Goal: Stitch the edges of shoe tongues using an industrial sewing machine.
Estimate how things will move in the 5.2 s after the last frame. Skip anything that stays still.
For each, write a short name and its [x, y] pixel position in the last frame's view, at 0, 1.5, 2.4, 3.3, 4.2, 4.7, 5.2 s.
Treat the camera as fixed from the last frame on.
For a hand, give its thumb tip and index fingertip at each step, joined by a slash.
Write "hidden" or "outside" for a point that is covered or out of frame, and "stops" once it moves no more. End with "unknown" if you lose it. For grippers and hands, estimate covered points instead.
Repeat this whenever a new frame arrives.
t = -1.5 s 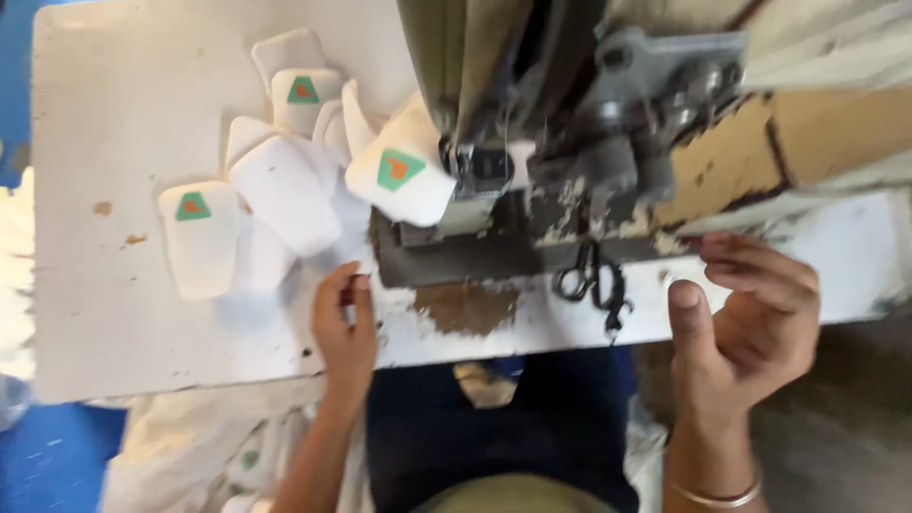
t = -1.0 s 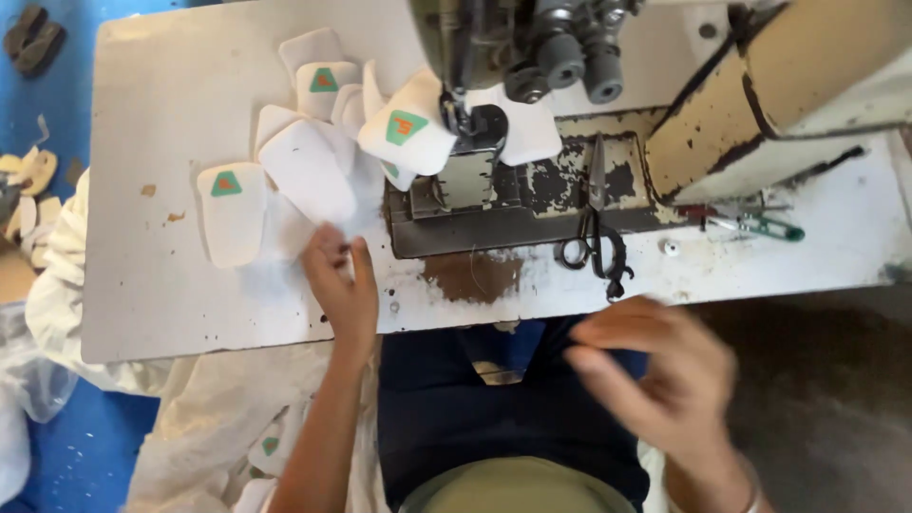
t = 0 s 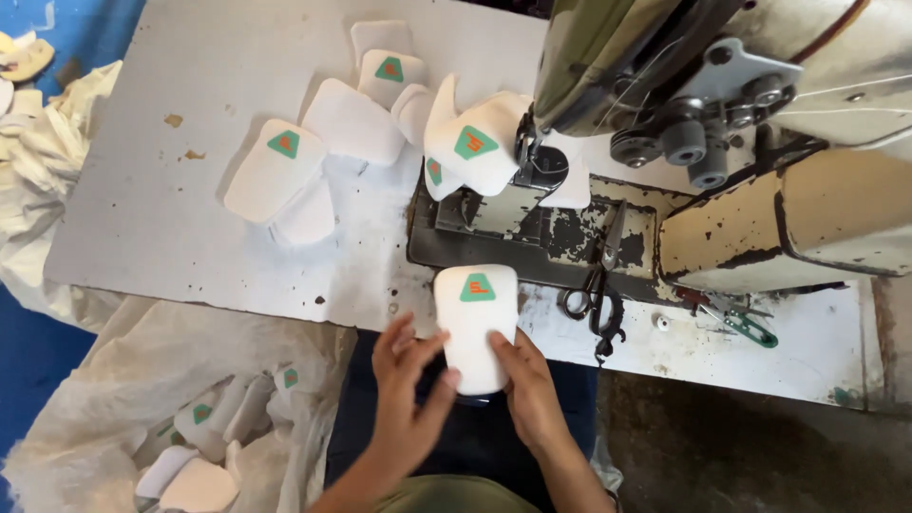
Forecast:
white shoe tongue with green logo: [477, 328] [501, 182] [516, 140] [481, 190] [484, 155] stops
white shoe tongue with green logo: [274, 171] [274, 171] [274, 171] [274, 171] [274, 171] [355, 236] [483, 295]
left hand: [457, 380]/[447, 348] [521, 242]/[517, 169] [520, 174]/[546, 119] [502, 250]/[493, 213] [364, 183]/[337, 156] [366, 246]/[354, 225] [498, 327]/[504, 293]
right hand: [499, 337]/[481, 324] [903, 299]/outside [548, 200]/[574, 226] [538, 215]/[568, 230] [860, 346]/[906, 356] [467, 316]/[477, 290] [523, 309]/[508, 298]

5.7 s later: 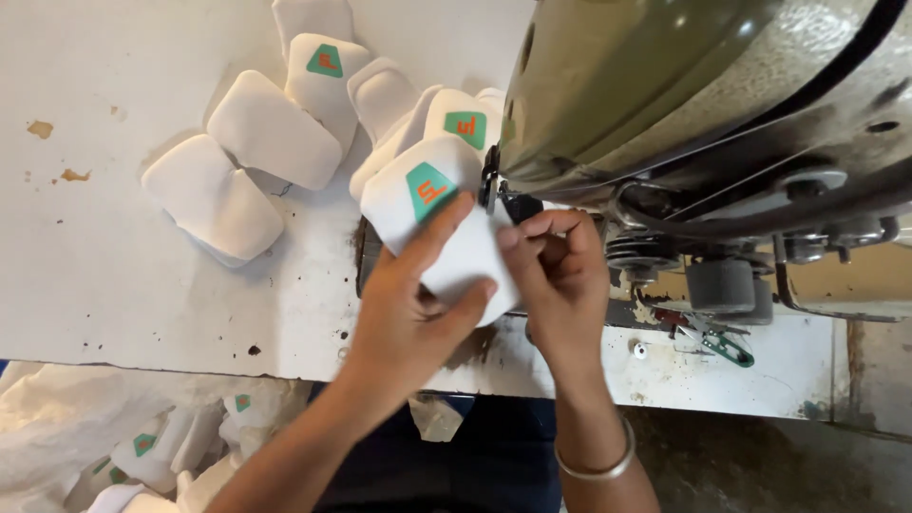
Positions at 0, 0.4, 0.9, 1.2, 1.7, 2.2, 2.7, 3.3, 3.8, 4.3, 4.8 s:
white shoe tongue with green logo: [439, 231] [439, 211] [433, 194] [431, 171] [390, 198] [415, 235] [417, 177] [400, 178] stops
white shoe tongue with green logo: [212, 198] [212, 198] [212, 198] [212, 198] [212, 198] [212, 198] [212, 198] [187, 189] [264, 246] [411, 340] [411, 368]
left hand: [487, 290]/[463, 204] [465, 281]/[464, 188] [438, 259]/[460, 165] [442, 228]/[465, 142] [383, 234]/[368, 206] [457, 311]/[446, 270] [461, 230]/[463, 184] [256, 217]/[148, 198] [274, 280]/[209, 259] [398, 399]/[393, 385] [403, 370]/[423, 332]
right hand: [519, 232]/[535, 228] [873, 344]/outside [495, 252]/[519, 266] [498, 240]/[523, 268] [489, 238]/[521, 264] [484, 250]/[519, 266] outside unknown

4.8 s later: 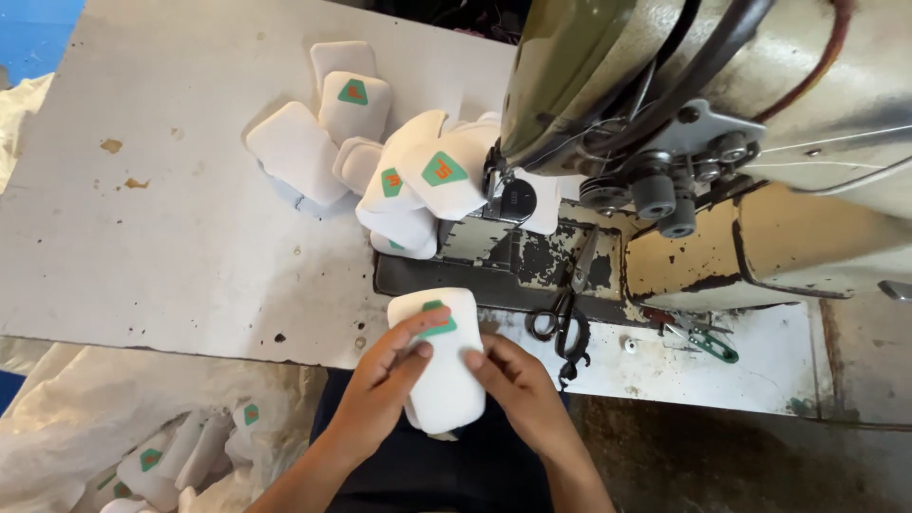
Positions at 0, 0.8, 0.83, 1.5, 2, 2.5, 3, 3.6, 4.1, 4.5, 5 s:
white shoe tongue with green logo: [437, 359] [450, 352] [451, 352] [472, 240] [474, 204] [465, 196] [463, 160] [442, 177] [452, 226] [466, 183] [441, 199]
left hand: [433, 356]/[451, 324] [461, 386]/[468, 372] [460, 384]/[466, 372] [510, 303]/[479, 235] [488, 282]/[486, 204] [463, 259]/[480, 188] [463, 222]/[489, 165] [415, 231]/[411, 191] [467, 299]/[459, 266] [483, 249]/[475, 210] [366, 158]/[359, 124]
right hand: [480, 354]/[458, 347] [483, 364]/[481, 350] [485, 363]/[481, 350] [517, 264]/[530, 254] [830, 322]/[881, 334] [510, 245]/[536, 268] [509, 236]/[534, 266] [505, 243]/[533, 274] [504, 252]/[534, 275] [729, 313]/[799, 344] [752, 324]/[791, 335]

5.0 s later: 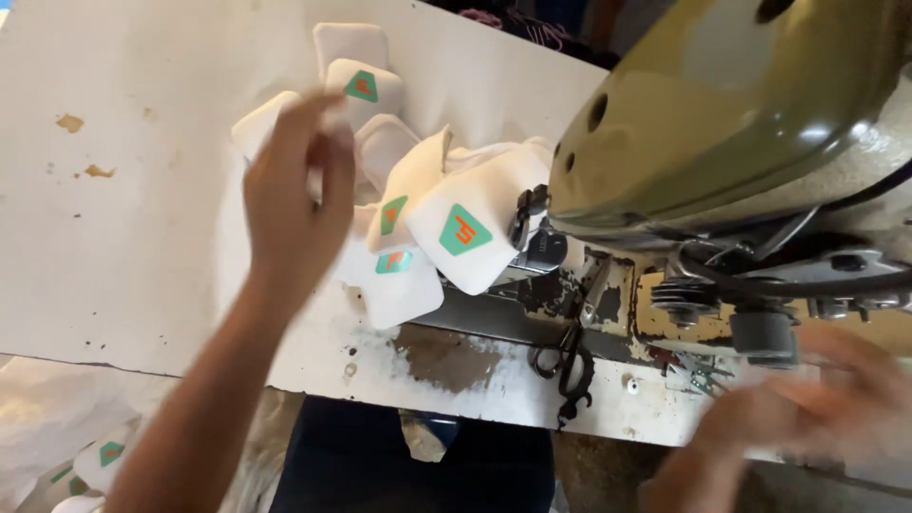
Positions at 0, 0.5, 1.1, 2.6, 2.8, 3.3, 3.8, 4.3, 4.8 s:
white shoe tongue with green logo: [261, 128] [169, 183] [208, 291] [425, 420] [447, 437] [474, 391] [481, 258] [478, 245] [472, 212]
white shoe tongue with green logo: [363, 94] [263, 129] [215, 130] stops
white padded shoe tongue: [349, 43] [211, 55] [160, 69] stops
left hand: [358, 150]/[350, 109] [281, 148]/[267, 106] [202, 292]/[132, 267] [416, 423]/[418, 377] [456, 452]/[464, 404] [513, 444]/[505, 387] [502, 315]/[494, 230] [491, 311]/[494, 225] [472, 256]/[489, 169]
right hand: [769, 345]/[809, 359] [560, 204]/[566, 188] [497, 374]/[491, 368] [501, 431]/[489, 399] [492, 421]/[478, 401] [518, 362]/[511, 345] [588, 288]/[630, 283] [859, 341]/[888, 351] [504, 270]/[527, 282]

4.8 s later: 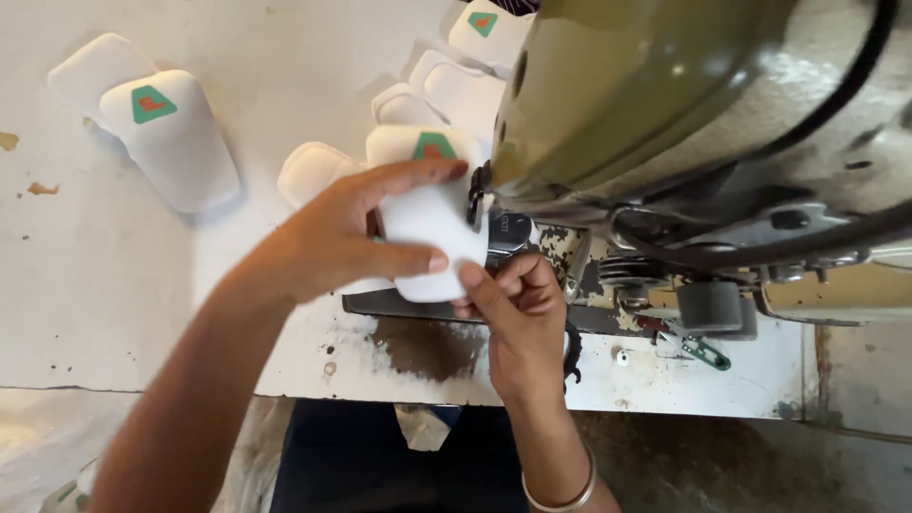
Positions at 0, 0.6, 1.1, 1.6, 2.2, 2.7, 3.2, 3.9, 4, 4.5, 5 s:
white shoe tongue with green logo: [430, 214] [392, 204] [429, 261] [445, 206] [415, 210] stops
white shoe tongue with green logo: [171, 141] [171, 141] [171, 141] [171, 141] [151, 177] [368, 366] [426, 370] [413, 354] [410, 350] [438, 353] [429, 374]
left hand: [438, 260]/[452, 168] [423, 253]/[395, 196] [447, 329]/[435, 291] [463, 242]/[459, 197] [184, 200]/[88, 184] [362, 397]/[351, 357] [440, 406]/[443, 354] [381, 361]/[401, 333] [384, 362]/[398, 332] [427, 404]/[423, 352] [415, 399]/[393, 339]
right hand: [476, 272]/[501, 282] [480, 261]/[516, 280] [488, 273]/[523, 288] unknown

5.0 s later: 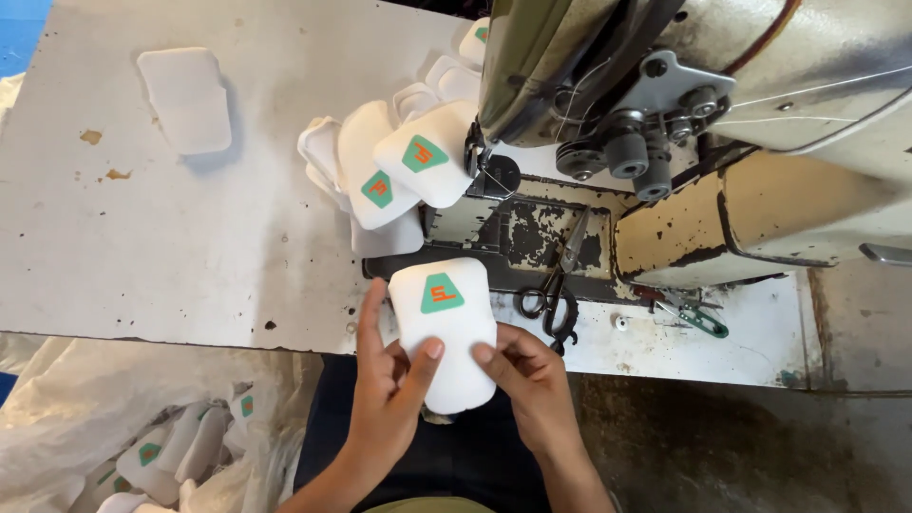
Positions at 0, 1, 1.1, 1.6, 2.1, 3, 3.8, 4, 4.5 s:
white shoe tongue with green logo: [443, 335] [454, 176] [456, 174] [437, 164] [445, 139] [448, 158] [437, 122] [435, 105] [454, 101]
left hand: [430, 345]/[412, 299] [486, 253]/[469, 187] [482, 252]/[469, 184] [449, 235]/[456, 166] [464, 202]/[477, 146] [422, 207]/[412, 177] [414, 127]/[409, 102] [420, 111]/[418, 88] [434, 122]/[431, 100]
right hand: [481, 352]/[475, 333] [701, 270]/[744, 271] [790, 302]/[818, 313] [563, 270]/[577, 260] [497, 217]/[521, 242] [490, 217]/[516, 237] [541, 196]/[545, 194] [573, 175]/[576, 171] [591, 164]/[592, 157]

